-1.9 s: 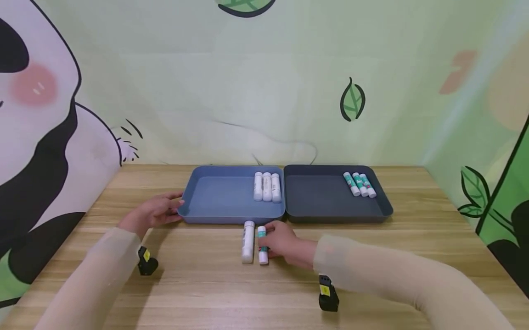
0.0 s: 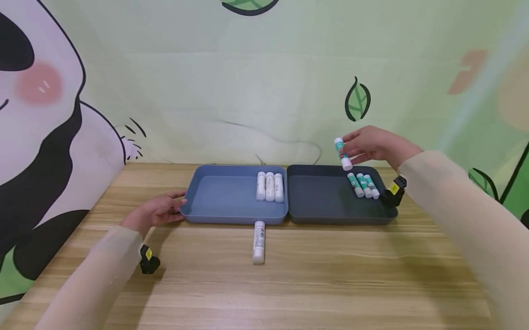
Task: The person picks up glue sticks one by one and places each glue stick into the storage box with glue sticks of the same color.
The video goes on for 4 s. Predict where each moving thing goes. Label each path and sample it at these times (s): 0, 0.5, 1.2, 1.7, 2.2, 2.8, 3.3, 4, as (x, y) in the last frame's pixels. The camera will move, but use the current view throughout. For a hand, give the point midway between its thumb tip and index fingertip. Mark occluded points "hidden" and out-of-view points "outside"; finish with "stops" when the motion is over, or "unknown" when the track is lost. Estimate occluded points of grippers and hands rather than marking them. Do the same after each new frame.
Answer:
green and white glue stick: (343, 153) (350, 169) (348, 184) (349, 188) (349, 186) stops
right hand: (329, 149) (338, 166) (338, 180) (337, 182) (339, 180) (345, 166) (346, 149) (308, 172)

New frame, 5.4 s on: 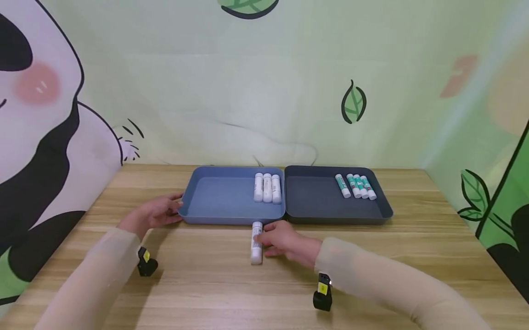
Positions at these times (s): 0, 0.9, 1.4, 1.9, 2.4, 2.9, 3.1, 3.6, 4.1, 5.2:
white glue stick: (256, 243) (257, 243) (260, 245) (255, 222) (263, 175) (264, 143) (259, 140) (254, 156) (252, 172) hidden
right hand: (257, 229) (254, 230) (255, 230) (253, 212) (261, 171) (261, 141) (257, 138) (252, 151) (250, 164) unknown

